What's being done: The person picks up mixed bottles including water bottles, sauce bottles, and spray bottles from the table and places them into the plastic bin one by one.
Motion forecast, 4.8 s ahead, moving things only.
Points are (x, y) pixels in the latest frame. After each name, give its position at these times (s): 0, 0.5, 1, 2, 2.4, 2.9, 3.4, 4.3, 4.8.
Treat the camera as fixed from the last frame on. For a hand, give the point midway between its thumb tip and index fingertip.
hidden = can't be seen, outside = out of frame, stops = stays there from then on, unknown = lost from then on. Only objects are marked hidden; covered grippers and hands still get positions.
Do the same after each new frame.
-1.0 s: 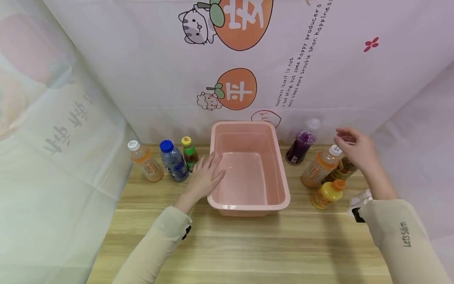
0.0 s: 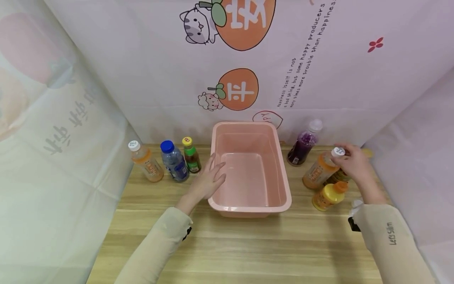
orange drink bottle with white cap: (321, 170) (319, 168) (318, 147) (258, 122) (241, 132) (228, 145) stops
right hand: (337, 151) (338, 146) (344, 120) (270, 92) (250, 112) (239, 128) stops

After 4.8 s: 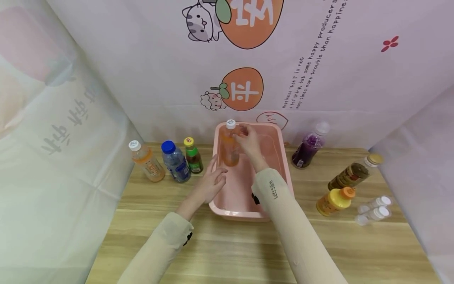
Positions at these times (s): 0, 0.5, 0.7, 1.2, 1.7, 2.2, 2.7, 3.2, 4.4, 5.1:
purple drink bottle: (309, 147) (309, 147) (309, 147) (309, 147) (309, 147) (311, 146) (308, 147) (308, 149) (318, 133) (292, 125)
right hand: (241, 130) (251, 124) (261, 119) (301, 111) (333, 120) (332, 124) (326, 126) (328, 131) (347, 105) (319, 93)

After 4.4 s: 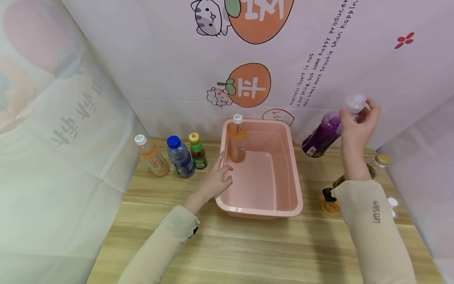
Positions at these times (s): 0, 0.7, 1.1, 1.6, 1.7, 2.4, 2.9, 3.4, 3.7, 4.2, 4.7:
purple drink bottle: (328, 131) (302, 123) (279, 126) (267, 134) (265, 136) (259, 142) stops
right hand: (357, 104) (329, 90) (300, 93) (281, 105) (279, 108) (267, 121) (266, 122) (269, 120) (278, 120) (311, 125) (354, 129)

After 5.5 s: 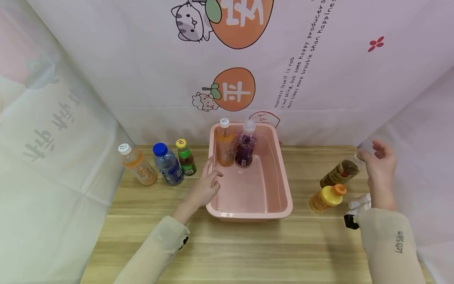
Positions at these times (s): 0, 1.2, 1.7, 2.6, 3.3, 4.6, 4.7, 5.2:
brown bottle with gold cap: (343, 171) (343, 171) (343, 172) (345, 151) (325, 131) (262, 138) (258, 140) (244, 147)
right hand: (369, 145) (365, 152) (366, 152) (373, 124) (351, 97) (273, 110) (269, 112) (250, 120)

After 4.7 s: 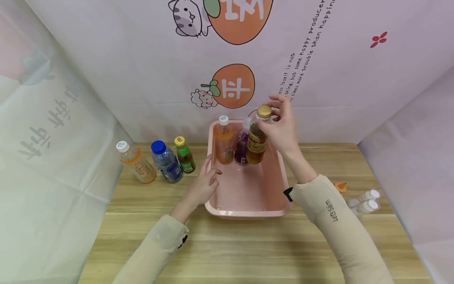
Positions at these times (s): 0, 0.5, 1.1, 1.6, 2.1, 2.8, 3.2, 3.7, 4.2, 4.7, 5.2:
brown bottle with gold cap: (258, 138) (243, 145) (231, 153) (228, 155) (224, 156) stops
right hand: (269, 109) (249, 117) (235, 127) (234, 128) (231, 129) (231, 131) (232, 131) (235, 131) (256, 129) (274, 145) (276, 152)

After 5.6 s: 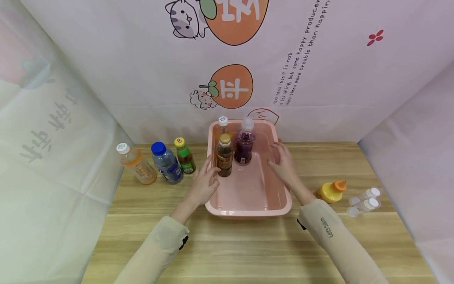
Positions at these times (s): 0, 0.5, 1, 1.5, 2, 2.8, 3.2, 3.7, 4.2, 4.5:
orange drink bottle with white cap: (138, 164) (138, 164) (138, 164) (138, 164) (143, 167) (144, 169) (136, 171) (127, 148) (173, 136) (210, 144)
left hand: (224, 175) (215, 163) (169, 144) (132, 144) (133, 147) (134, 151) (120, 146) (103, 119) (154, 99) (201, 105)

